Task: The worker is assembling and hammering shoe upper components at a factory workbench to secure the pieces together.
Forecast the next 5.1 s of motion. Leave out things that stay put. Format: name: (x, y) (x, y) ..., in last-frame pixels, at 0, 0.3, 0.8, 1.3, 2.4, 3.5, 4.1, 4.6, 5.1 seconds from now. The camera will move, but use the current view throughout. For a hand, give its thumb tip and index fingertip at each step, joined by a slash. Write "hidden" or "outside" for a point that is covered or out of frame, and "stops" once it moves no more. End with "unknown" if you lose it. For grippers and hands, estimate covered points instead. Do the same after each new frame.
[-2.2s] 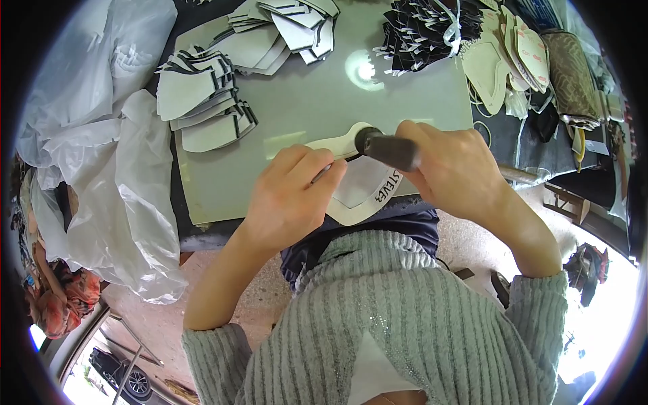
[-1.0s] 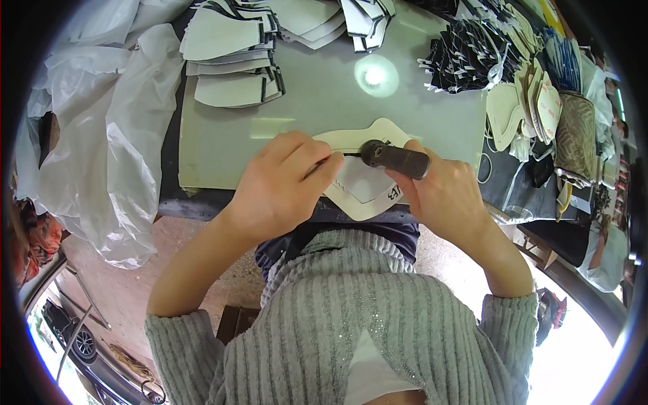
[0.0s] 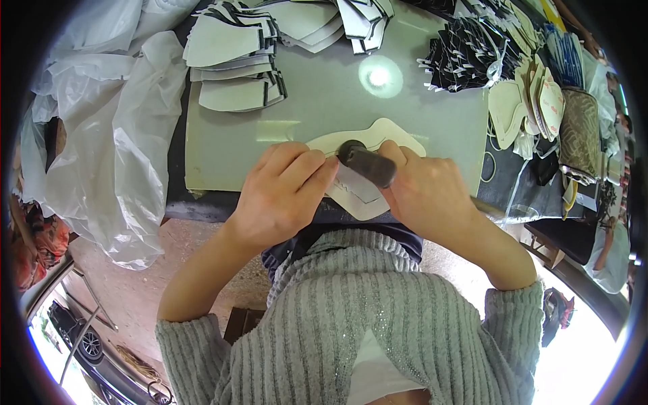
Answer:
hammer with wooden handle: (377, 167) (378, 165) (368, 166) (363, 162) (421, 159) (450, 152) (445, 147) (441, 171) (454, 165)
cream template with black lettering: (359, 172) (359, 172) (359, 172) (359, 172) (359, 172) (359, 172) (359, 172) (359, 172) (392, 168)
white shoe piece with black trim: (353, 182) (351, 181) (349, 181) (346, 180) hidden outside hidden hidden hidden
white shoe piece with black trim: hidden hidden hidden hidden hidden hidden hidden outside (358, 117)
left hand: (323, 180)/(329, 163) (318, 177)/(325, 157) (320, 181)/(322, 164) (317, 182)/(317, 166) (334, 110)/(346, 89) outside outside (391, 4)/outside (358, 123)/(348, 102)
right hand: (373, 172)/(399, 165) (369, 172)/(396, 166) (367, 172)/(394, 162) (360, 174)/(385, 163) (394, 142)/(388, 149) (418, 119)/(411, 133) (414, 117)/(412, 131) (404, 139)/(404, 150) (425, 131)/(421, 149)

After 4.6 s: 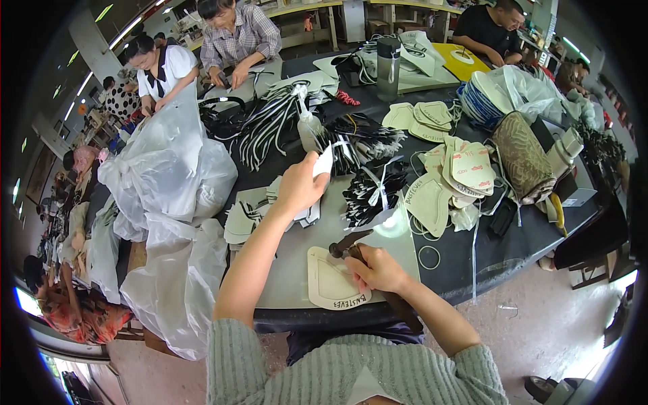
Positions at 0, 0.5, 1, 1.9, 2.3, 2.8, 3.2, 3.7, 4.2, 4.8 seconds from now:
hammer with wooden handle: (373, 267) (383, 259) (382, 269) (380, 270) (384, 265) (396, 241) (405, 247) stops
cream template with black lettering: (336, 278) (338, 276) (342, 277) (340, 275) (340, 271) (301, 264) stops
white shoe piece with black trim: (323, 164) (311, 252) (337, 275) (334, 273) (334, 270) (326, 266) (332, 261) (335, 257) (344, 246) (339, 286)
left hand: (322, 175)/(315, 165) (309, 255)/(306, 245) (334, 281)/(325, 267) (331, 277)/(322, 262) (330, 277)/(319, 263) (326, 271)/(317, 258) (301, 249)/(301, 246) (307, 243)/(302, 243) (352, 275)/(344, 275) (321, 274)/(318, 279)
right hand: (349, 257)/(356, 264) (360, 247)/(366, 260) (358, 252)/(367, 265) (358, 253)/(366, 266) (362, 248)/(369, 260) (380, 242)/(389, 224) (344, 258)/(346, 260) (345, 255)/(346, 250) (340, 249)/(341, 247) (335, 293)/(333, 291)

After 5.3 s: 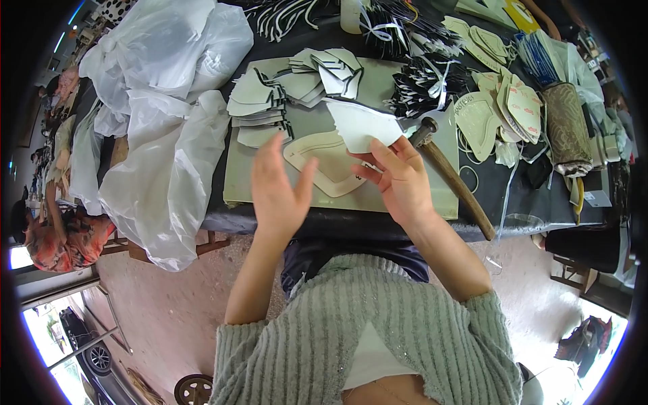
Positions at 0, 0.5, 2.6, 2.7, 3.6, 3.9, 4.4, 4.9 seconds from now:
cream template with black lettering: (326, 164) (349, 201) (360, 192) stops
white shoe piece with black trim: (363, 126) (350, 165) (366, 192) stops
left hand: (301, 158)/(276, 135) (341, 169)/(341, 159) (365, 170)/(358, 170) (367, 172)/(359, 173) (369, 183)/(364, 186) stops
right hand: (375, 139)/(368, 132) (364, 183)/(363, 179) (399, 218)/(385, 198) (398, 218)/(386, 198) (397, 219)/(385, 200) stops

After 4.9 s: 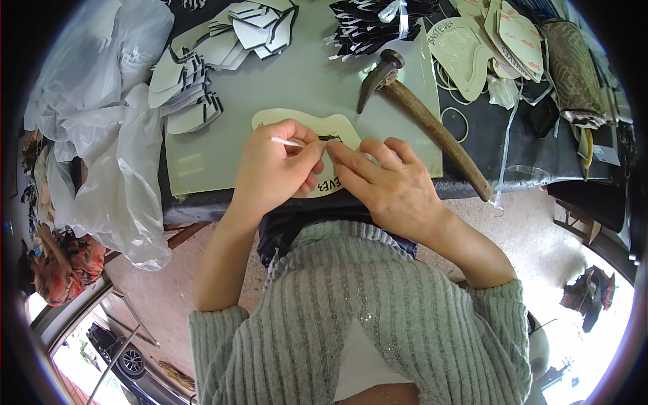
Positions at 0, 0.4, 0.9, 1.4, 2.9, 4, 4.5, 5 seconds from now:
cream template with black lettering: (314, 155) (314, 155) (310, 157) (308, 156) (300, 154) (312, 156) stops
white shoe piece with black trim: (321, 160) (314, 159) (311, 159) (309, 161) (297, 155) (309, 157) stops
left hand: (321, 143)/(316, 151) (306, 142)/(301, 152) (305, 145)/(298, 154) (305, 138)/(293, 150) (275, 127)/(267, 136) (290, 134)/(294, 110) (302, 148)/(291, 124) (300, 145)/(286, 125)
right hand: (360, 186)/(346, 168) (356, 184)/(345, 166) (349, 184)/(329, 156) (344, 181)/(322, 150) (329, 167)/(298, 135) (371, 172)/(347, 151) stops

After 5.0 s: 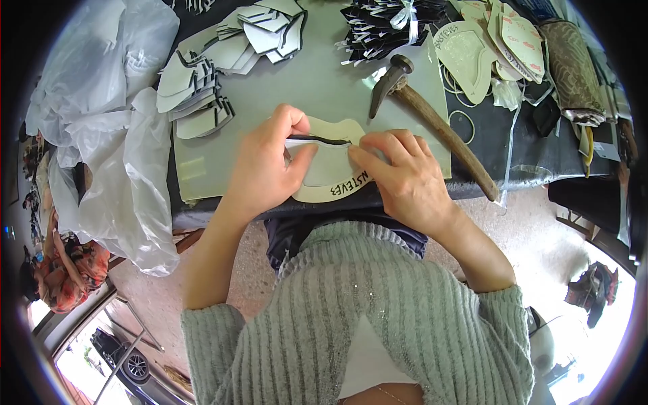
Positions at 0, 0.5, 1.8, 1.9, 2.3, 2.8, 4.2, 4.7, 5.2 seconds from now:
hammer with wooden handle: (427, 115) (427, 115) (427, 115) (427, 115) (427, 115) (427, 115) (427, 115) (427, 115) (414, 116)
white shoe piece with black trim: (322, 162) (320, 156) (315, 156) (315, 156) (331, 158) (336, 159) (346, 163) stops
left hand: (312, 149)/(298, 128) (325, 158)/(302, 111) (295, 151)/(288, 130) (297, 152)/(292, 130) (317, 144)/(312, 132) (327, 151)/(332, 144) (328, 165)/(341, 148) (328, 161)/(340, 147) (329, 158)/(341, 143)
right hand: (383, 173)/(356, 151) (379, 172)/(354, 151) (363, 188)/(323, 177) (373, 182)/(335, 166) (379, 164)/(354, 142) (389, 163)/(359, 144) (390, 159)/(355, 138) (390, 149)/(374, 127) (401, 129)/(407, 113)

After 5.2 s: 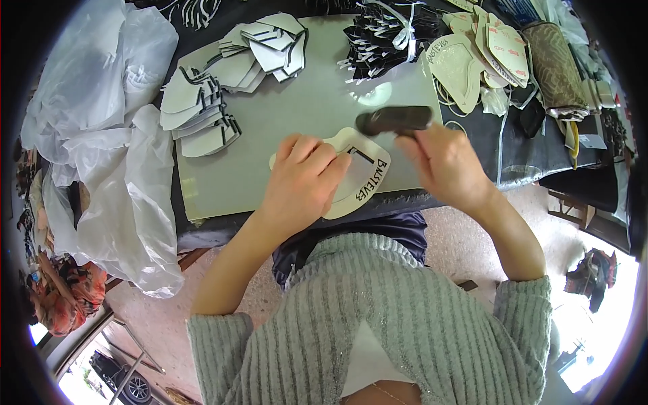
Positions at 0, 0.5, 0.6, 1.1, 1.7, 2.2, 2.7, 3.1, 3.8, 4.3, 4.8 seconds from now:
hammer with wooden handle: (413, 130) (393, 153) (394, 156) (390, 160) (390, 167) (388, 168) (390, 160) (374, 176) (384, 165) (361, 179) (363, 174)
white shoe piece with black trim: (351, 176) (352, 178) (350, 179) (349, 184) (343, 184) (347, 182) (345, 183) (341, 188) (342, 187) (333, 191) (333, 189)
left hand: (335, 173)/(348, 159) (336, 172)/(342, 161) (330, 176)/(336, 166) (329, 177)/(339, 167) (318, 183)/(328, 170) (321, 182)/(329, 167) (312, 189)/(322, 174) (312, 189)/(320, 172) (308, 192)/(316, 173) (305, 194)/(311, 177) (304, 194)/(305, 180)
right hand: (403, 143)/(408, 128) (378, 161)/(399, 153) (377, 162)/(397, 154) (375, 169)/(398, 159) (376, 173)/(399, 161) (375, 175)/(400, 167) (372, 168)/(399, 160) (370, 181)/(394, 173) (376, 174)/(398, 161) (356, 188)/(381, 174) (357, 182)/(382, 168)

